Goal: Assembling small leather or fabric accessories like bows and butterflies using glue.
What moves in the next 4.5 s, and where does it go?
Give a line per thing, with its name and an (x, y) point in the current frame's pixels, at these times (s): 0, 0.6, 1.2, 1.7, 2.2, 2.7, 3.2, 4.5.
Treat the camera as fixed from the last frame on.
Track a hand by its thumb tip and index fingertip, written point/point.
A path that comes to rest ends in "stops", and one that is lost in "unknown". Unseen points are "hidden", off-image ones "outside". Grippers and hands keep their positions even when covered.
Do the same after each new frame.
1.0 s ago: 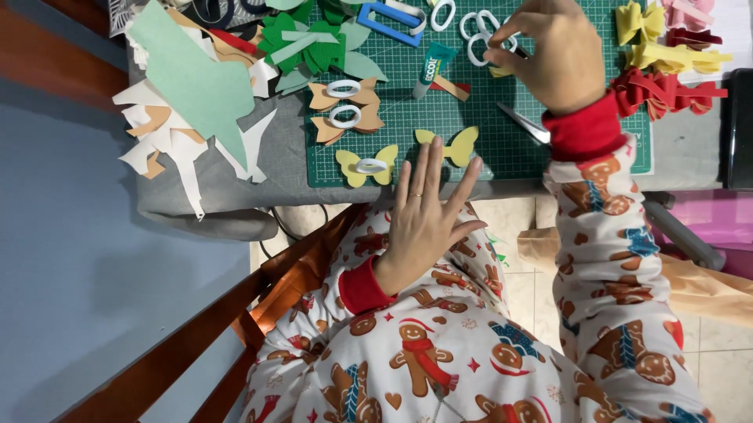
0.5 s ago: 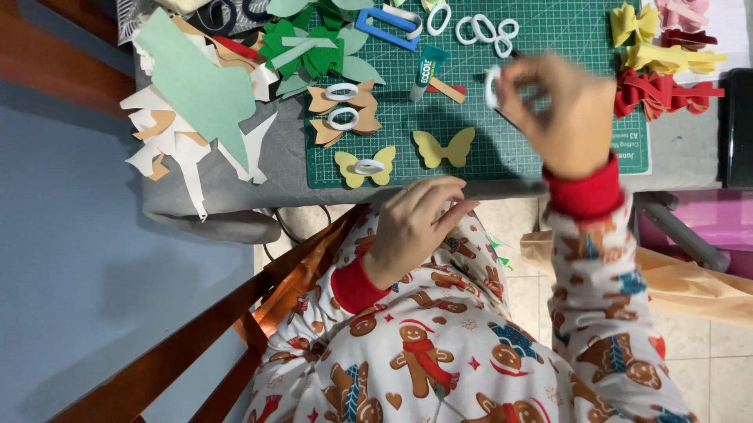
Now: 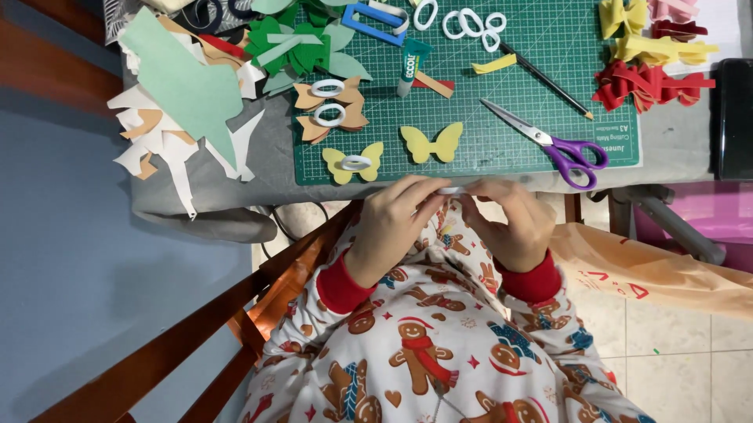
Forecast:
white elastic hair tie: (451, 190) (450, 204) (451, 196) (441, 167) (433, 138) stops
left hand: (443, 197)/(441, 182) (437, 202)/(439, 182) (444, 199)/(440, 180) (430, 170)/(426, 148) (417, 139)/(413, 126) (417, 140)/(413, 127) (419, 150)/(421, 138) (419, 174)/(421, 141)
right hand: (464, 198)/(477, 188) (452, 207)/(465, 192) (452, 198)/(466, 178) (448, 171)/(459, 153) (441, 139)/(449, 128) (436, 138)/(444, 128) stops

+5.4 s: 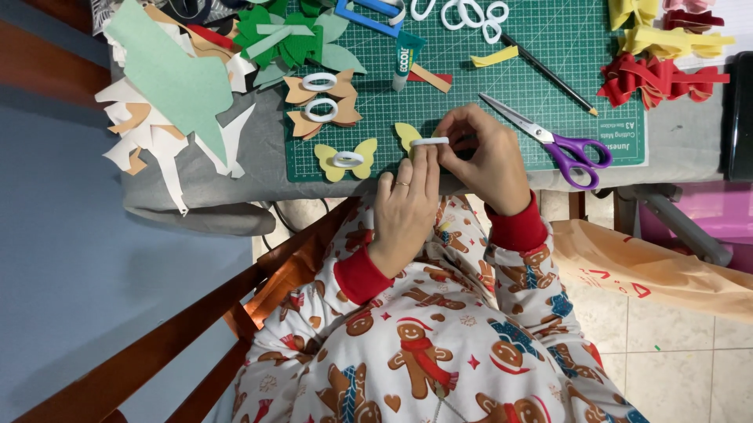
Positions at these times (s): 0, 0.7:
right hand: (438, 143)/(445, 128) (449, 225)/(454, 218)

